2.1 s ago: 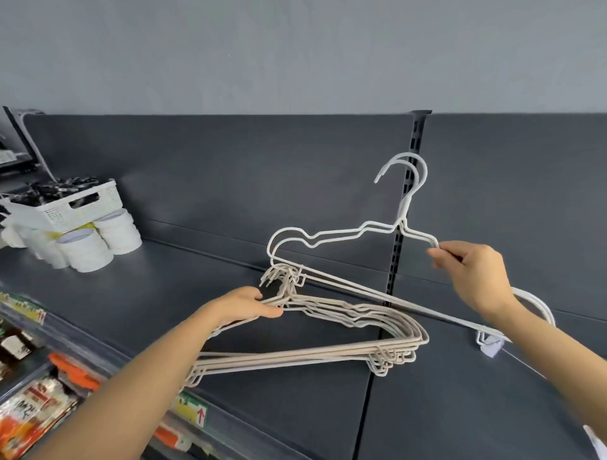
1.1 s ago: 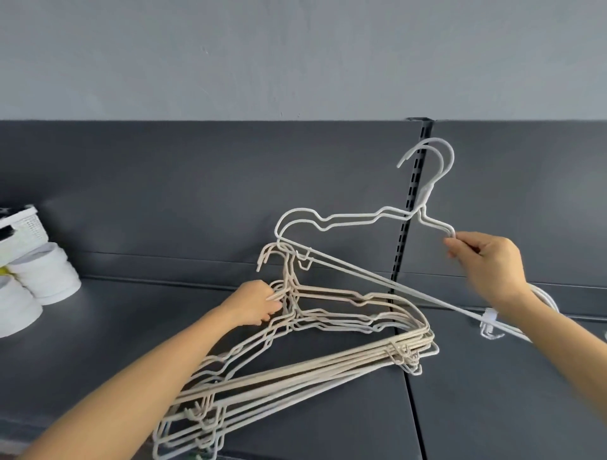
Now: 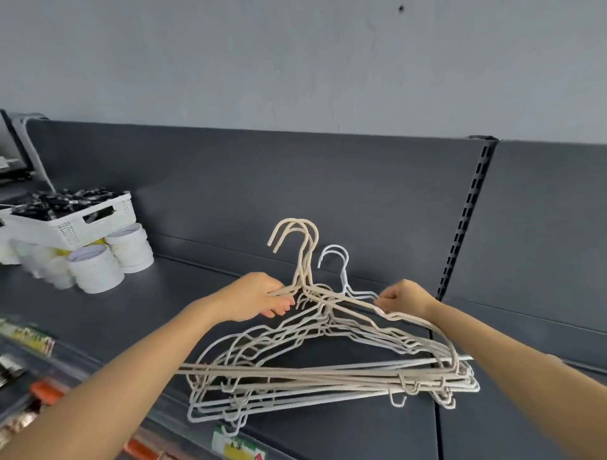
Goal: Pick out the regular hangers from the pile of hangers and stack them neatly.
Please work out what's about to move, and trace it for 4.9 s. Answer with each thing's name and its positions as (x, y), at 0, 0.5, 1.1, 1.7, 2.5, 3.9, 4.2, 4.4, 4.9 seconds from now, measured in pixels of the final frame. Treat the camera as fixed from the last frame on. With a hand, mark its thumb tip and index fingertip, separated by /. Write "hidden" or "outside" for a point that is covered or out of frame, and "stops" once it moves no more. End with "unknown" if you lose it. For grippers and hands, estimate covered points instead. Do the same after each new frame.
pair of white hangers: (351, 318) (342, 325) (354, 306) (339, 322) hidden hidden hidden hidden hidden
bunch of beige hangers: (308, 334) (313, 340) (308, 320) (308, 323) hidden hidden hidden hidden hidden
stack of white and beige hangers: (327, 359) (327, 359) (327, 359) (327, 359) (323, 366) (325, 315) (325, 313) (324, 321) (324, 319)
left hand: (290, 301)/(293, 303) (291, 304)/(297, 307) (288, 292)/(282, 302) (291, 289)/(285, 303) (307, 352)/(298, 318) (302, 297)/(309, 269) (302, 298)/(306, 262) (312, 330)/(314, 269) (354, 280)/(337, 253)
right hand: (378, 304)/(393, 311) (371, 301)/(384, 313) (386, 286)/(389, 297) (371, 297)/(373, 311) (369, 355)/(368, 320) (367, 317)/(361, 275) (361, 322)/(358, 270) (343, 343)/(356, 276) (328, 349)/(349, 274)

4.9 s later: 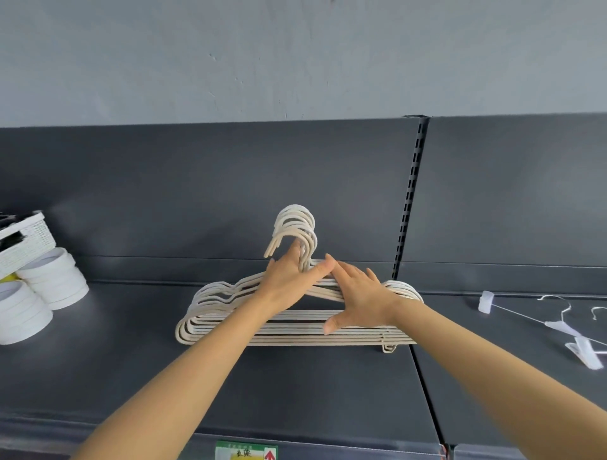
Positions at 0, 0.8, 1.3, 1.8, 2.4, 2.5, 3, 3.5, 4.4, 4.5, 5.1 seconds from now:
stack of white and beige hangers: (299, 305) (302, 304) (301, 304) (301, 309) (281, 300) (271, 297) (273, 288) (272, 286) (274, 284) (274, 284) (262, 285)
left hand: (332, 259)/(308, 238) (323, 247)/(311, 231) (261, 333)/(247, 268) (244, 324)/(242, 283) (208, 292)/(208, 284) (199, 286)/(199, 278) (203, 281)/(206, 256) (209, 287)/(202, 248) (187, 275)/(174, 255) (186, 274)/(171, 251) (243, 304)/(249, 249)
right hand: (318, 329)/(322, 255) (352, 302)/(350, 266) (358, 300)/(348, 265) (358, 323)/(349, 272) (315, 302)/(316, 266) (302, 297)/(303, 262) (290, 286)/(299, 249) (285, 298)/(307, 252) (327, 274)/(343, 262) (328, 272)/(344, 259) (319, 289)/(335, 259)

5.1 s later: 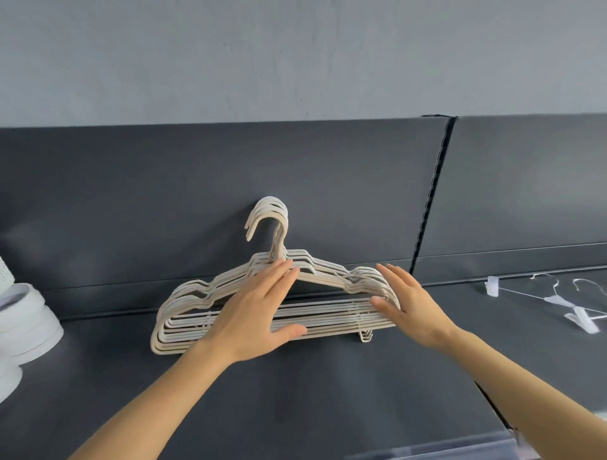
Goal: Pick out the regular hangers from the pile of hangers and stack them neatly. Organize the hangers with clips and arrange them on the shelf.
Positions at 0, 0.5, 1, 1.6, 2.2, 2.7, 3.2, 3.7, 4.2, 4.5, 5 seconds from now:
stack of white and beige hangers: (277, 296) (572, 267) stops
metal hanger with translucent clips: (558, 301) (558, 301) (558, 301) (558, 301) (558, 301) (586, 315) (600, 324) (601, 322) (551, 295) (569, 305) (583, 309)
metal hanger with translucent clips: hidden outside outside outside outside outside outside (606, 320) outside outside (603, 327)
left hand: (307, 324)/(296, 261) (473, 347)/(442, 292) outside/(582, 316) outside/(605, 279) (602, 295)/(572, 276) outside/(586, 311) outside (593, 298)/(605, 306) (547, 286)/(558, 286) (567, 289)/(574, 293) (585, 288)/(591, 295)
right hand: (372, 296)/(377, 263) (516, 329)/(510, 298) outside outside outside outside outside outside outside outside outside

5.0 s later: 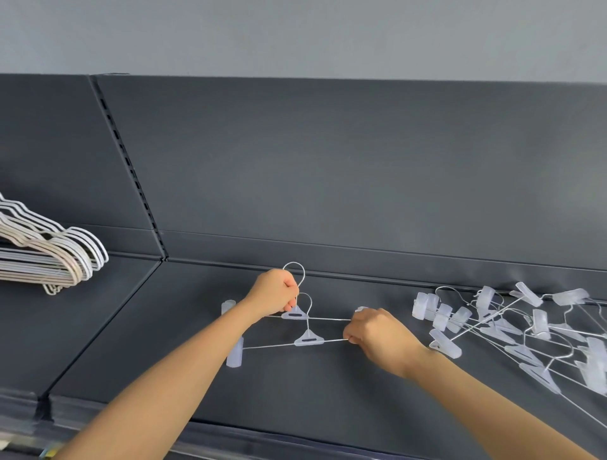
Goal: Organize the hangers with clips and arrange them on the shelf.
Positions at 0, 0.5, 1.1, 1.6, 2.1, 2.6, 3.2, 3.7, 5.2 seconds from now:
metal hanger with translucent clips: (308, 339) (310, 338) (309, 340) (308, 330) (304, 329) stops
metal hanger with translucent clips: hidden hidden hidden hidden hidden hidden hidden (490, 320) (493, 266)
left hand: (289, 291)/(294, 299) (291, 305)/(285, 312) (271, 347)/(280, 321) (235, 323)/(237, 308) (265, 330)/(265, 294) (341, 337)/(347, 291) (452, 330)/(448, 299) (468, 325)/(459, 325) (497, 264)/(501, 272)
right hand: (377, 349)/(364, 352) (353, 338)/(355, 343) (311, 338)/(326, 331) (313, 323)/(329, 328) (311, 328)/(319, 313) (392, 330)/(406, 326) (532, 351)/(529, 334) (560, 348)/(557, 363) (557, 374)/(549, 359)

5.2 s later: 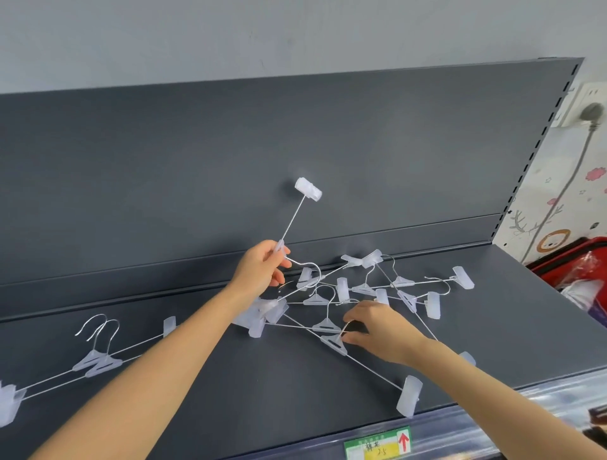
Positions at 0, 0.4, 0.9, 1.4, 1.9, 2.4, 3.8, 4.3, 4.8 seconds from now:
metal hanger with translucent clips: (279, 250) (273, 257) (263, 267) (234, 241) (120, 314) (104, 374) (111, 377) (115, 370) (115, 370)
metal hanger with translucent clips: (313, 282) (313, 282) (307, 281) (293, 275) (267, 296) (242, 286) (152, 336) (120, 378) (121, 388)
left hand: (281, 249)/(288, 254) (271, 261)/(280, 266) (260, 264)/(274, 267) (231, 240)/(245, 239) (119, 318)/(121, 294) (97, 375)/(98, 365) (45, 373)/(58, 361) (7, 383)/(27, 364) outside/(14, 367)
right hand: (341, 333)/(343, 320) (350, 301)/(345, 291) (309, 283)/(309, 284) (296, 275)/(297, 277) (276, 297)/(285, 299) (258, 287)/(265, 300) (169, 335)/(180, 338) (139, 378)/(159, 377) (150, 410)/(144, 392)

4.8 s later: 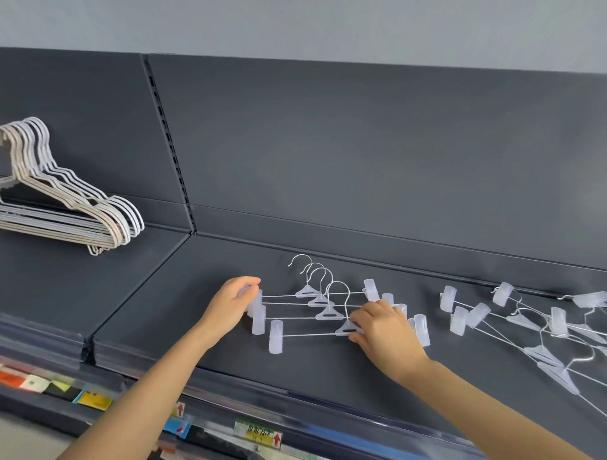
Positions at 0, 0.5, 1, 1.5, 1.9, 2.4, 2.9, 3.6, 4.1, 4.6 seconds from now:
left hand: (254, 287)/(262, 279) (269, 303)/(267, 285) (268, 304)/(267, 285) (259, 291)/(267, 286) (255, 291)/(267, 287) (253, 303)/(265, 295) (254, 294)/(265, 284) (331, 304)/(327, 266) (451, 342)/(445, 290) (524, 348)/(519, 333)
right hand: (357, 357)/(360, 340) (352, 332)/(358, 330) (354, 314)/(360, 321) (348, 325)/(349, 310) (352, 322)/(357, 317) (358, 315)/(366, 318) (359, 315)/(368, 318) (385, 316)/(391, 307) (514, 341)/(514, 325) (586, 384)/(572, 362)

